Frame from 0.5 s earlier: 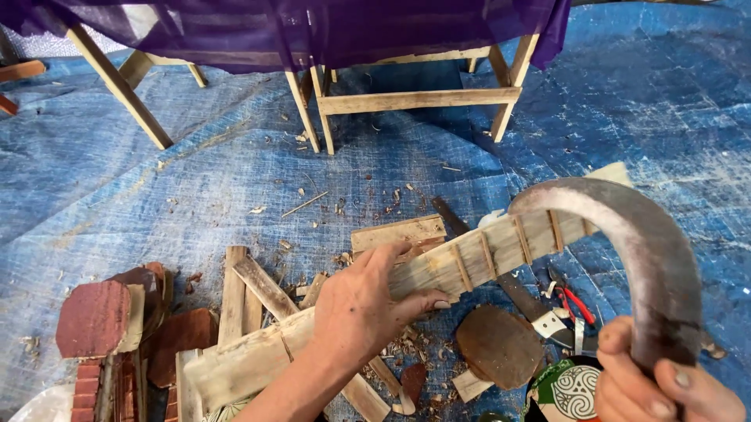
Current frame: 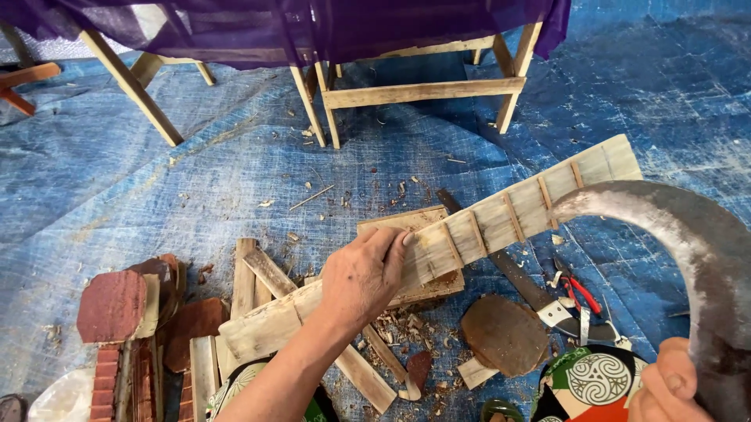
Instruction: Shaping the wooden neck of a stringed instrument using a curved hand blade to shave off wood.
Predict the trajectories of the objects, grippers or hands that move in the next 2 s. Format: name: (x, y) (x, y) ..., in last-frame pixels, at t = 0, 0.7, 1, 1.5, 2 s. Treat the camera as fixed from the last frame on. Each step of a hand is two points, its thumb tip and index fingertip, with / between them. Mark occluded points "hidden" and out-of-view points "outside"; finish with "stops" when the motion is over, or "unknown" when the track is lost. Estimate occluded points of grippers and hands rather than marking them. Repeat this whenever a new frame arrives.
wooden instrument neck with frets: (461, 239) (452, 252) (475, 293) (490, 306) (481, 300)
curved hand blade: (708, 244) (441, 314) (432, 311) (455, 301) (441, 297)
left hand: (404, 235)/(404, 236) (411, 239)/(406, 241) (426, 294)/(421, 274) (439, 287)/(424, 295) (430, 297)/(420, 297)
right hand: (697, 346)/(681, 381) outside/(458, 398) (469, 403)/(451, 342) (490, 402)/(476, 355) (477, 391)/(460, 328)

